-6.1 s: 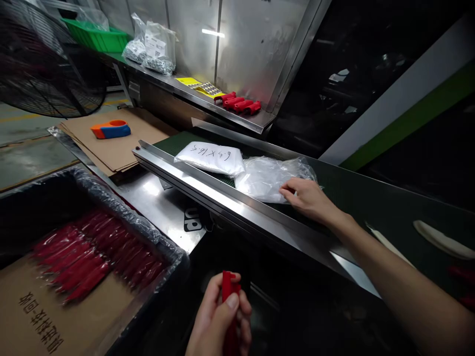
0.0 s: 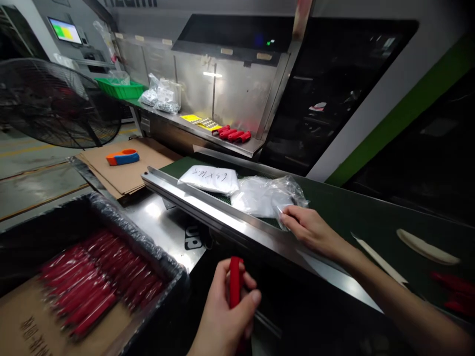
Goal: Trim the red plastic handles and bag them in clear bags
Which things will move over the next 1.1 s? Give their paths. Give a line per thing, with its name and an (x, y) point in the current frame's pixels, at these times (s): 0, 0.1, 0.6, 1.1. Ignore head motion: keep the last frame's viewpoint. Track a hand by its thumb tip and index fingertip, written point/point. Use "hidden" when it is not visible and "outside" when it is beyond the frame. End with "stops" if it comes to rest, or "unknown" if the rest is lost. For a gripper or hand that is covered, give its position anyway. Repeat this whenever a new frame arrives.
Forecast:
red plastic handle: (235, 295) (250, 283) (285, 332) (313, 343)
small clear plastic bag: (281, 214) (270, 260) (271, 286) (272, 313)
left hand: (261, 285)/(244, 269) (280, 289)/(256, 268) (271, 338)/(277, 296) (267, 313)/(269, 316)
right hand: (278, 215)/(282, 226) (281, 262)/(283, 277) (292, 343)/(289, 344) outside

